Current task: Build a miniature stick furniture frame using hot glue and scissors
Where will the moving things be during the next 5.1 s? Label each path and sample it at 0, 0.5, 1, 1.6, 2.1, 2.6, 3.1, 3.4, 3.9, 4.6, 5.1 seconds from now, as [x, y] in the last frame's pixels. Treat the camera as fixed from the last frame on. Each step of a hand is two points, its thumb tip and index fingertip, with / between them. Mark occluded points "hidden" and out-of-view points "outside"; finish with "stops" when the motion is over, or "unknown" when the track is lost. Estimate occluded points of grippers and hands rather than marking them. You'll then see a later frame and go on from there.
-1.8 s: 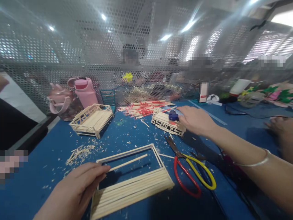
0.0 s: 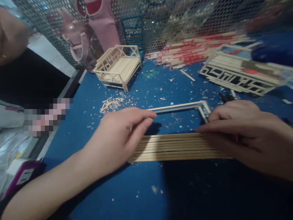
rectangular stick frame with slats: [176, 136] [172, 136] [172, 137] [172, 138] [173, 138] [171, 142] [167, 144] [202, 88] [192, 119] [197, 125] [196, 124]
left hand: [150, 121]/[157, 119] [190, 135]/[172, 150] [195, 133]/[177, 149] [195, 136]/[191, 130] unknown
right hand: [206, 134]/[198, 137] [252, 106]/[240, 105] [232, 161]/[220, 145] [230, 158]/[224, 147] [230, 157]/[229, 150] [230, 157]/[229, 150] [247, 129]/[237, 121] unknown

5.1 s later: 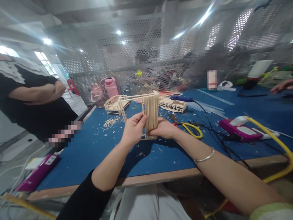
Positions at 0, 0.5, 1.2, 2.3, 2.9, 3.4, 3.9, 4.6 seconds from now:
rectangular stick frame with slats: [143, 115] [143, 115] [142, 117] [143, 114] [141, 115] [141, 117] [142, 118] [148, 128]
left hand: [151, 115]/[153, 112] [151, 117]/[153, 117] [149, 119]/[153, 119] [144, 136]/[149, 128] [144, 131]/[145, 115] [146, 109]/[146, 107] [144, 116]/[148, 115] [152, 127]/[145, 116]
right hand: [149, 134]/[148, 131] [148, 134]/[147, 133] [147, 134]/[144, 132] [147, 134]/[144, 129] [145, 134]/[142, 131] [146, 134]/[148, 134] [147, 134]/[146, 131] [149, 128]/[147, 128]

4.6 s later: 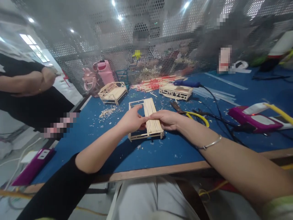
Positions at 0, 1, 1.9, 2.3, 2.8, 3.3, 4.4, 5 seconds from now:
left hand: [150, 118]/[142, 106] [146, 119]/[144, 108] [149, 119]/[147, 105] [150, 121]/[148, 105] [149, 121]/[148, 105] [147, 101]/[151, 100] unknown
right hand: [147, 118]/[145, 119] [146, 97]/[142, 100] [149, 99]/[145, 95] [154, 131]/[149, 131] [154, 131]/[148, 131] [152, 129]/[145, 129] [153, 129]/[146, 131] [154, 130]/[148, 131]

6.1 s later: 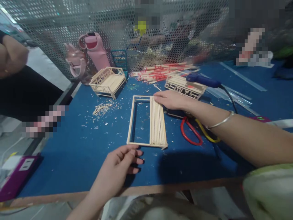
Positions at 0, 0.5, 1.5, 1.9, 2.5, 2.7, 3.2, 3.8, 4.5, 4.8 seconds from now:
rectangular stick frame with slats: [147, 120] [146, 128] [145, 132] [144, 131] [142, 124] stops
single wooden stick: hidden hidden [142, 128] [140, 122] [174, 107] [156, 143] [154, 155] [165, 149] [191, 133] [193, 136]
scissors with red and yellow handles: [192, 124] [192, 124] [192, 124] [192, 124] [192, 124] [192, 124] [215, 120] [235, 147] [243, 153] [240, 153]
left hand: [140, 148]/[139, 148] [115, 120]/[116, 119] [115, 129]/[117, 121] [113, 125]/[116, 122] [164, 111]/[170, 99] [182, 130]/[191, 122] [187, 127]/[185, 134] [196, 126]/[201, 134] [199, 133]/[201, 149] [200, 136]/[196, 162]
right hand: [156, 97]/[155, 99] [169, 118]/[182, 131] [122, 130]/[126, 136] [121, 122]/[123, 128] [175, 95]/[176, 105] [188, 109]/[182, 113] [200, 123]/[197, 108] [241, 171]/[194, 138] [240, 183]/[197, 132] [232, 197]/[194, 132]

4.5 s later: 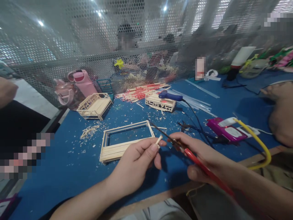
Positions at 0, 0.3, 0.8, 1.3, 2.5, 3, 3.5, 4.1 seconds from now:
single wooden stick: [157, 143] [157, 145] [161, 146] [162, 150] [152, 140] [150, 144] [157, 146] [164, 148]
scissors with red and yellow handles: [187, 152] [185, 152] [183, 155] [187, 158] [183, 154] [178, 158] [178, 159] [177, 161]
left hand: [160, 142]/[166, 154] [160, 145]/[162, 166] [162, 150]/[168, 166] [165, 156]/[170, 177] [156, 143]/[159, 163] [154, 148]/[156, 167] [157, 151]/[160, 169] [157, 156]/[159, 174]
right hand: [183, 174]/[164, 141] [181, 186]/[161, 141] [177, 198]/[162, 144] [185, 201]/[159, 150] [170, 167]/[171, 158] [163, 168]/[166, 161] [160, 168]/[162, 151] [163, 165]/[167, 158]

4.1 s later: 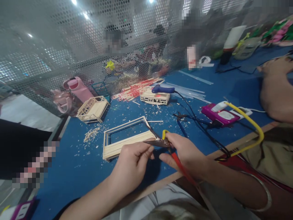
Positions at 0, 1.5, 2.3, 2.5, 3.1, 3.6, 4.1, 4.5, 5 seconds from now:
single wooden stick: [157, 140] [145, 144] [145, 148] [153, 152] [105, 177] [100, 167] [115, 145] [104, 140] [101, 130]
scissors with red and yellow handles: [172, 150] [171, 154] [166, 158] [168, 157] [170, 124] [161, 121] stops
left hand: [151, 147]/[154, 163] [144, 148]/[146, 161] [143, 153]/[149, 164] [146, 156]/[154, 165] [122, 143]/[128, 130] [108, 131]/[111, 133] [89, 116]/[87, 117] [86, 112]/[87, 109] [106, 127]/[109, 131]
right hand: [159, 155]/[163, 148] [171, 164]/[174, 163] [162, 166]/[162, 163] [165, 166]/[167, 165] [163, 125]/[170, 127] [159, 123]/[165, 114] [121, 153]/[120, 153] [105, 157]/[109, 156] [152, 94]/[152, 87]

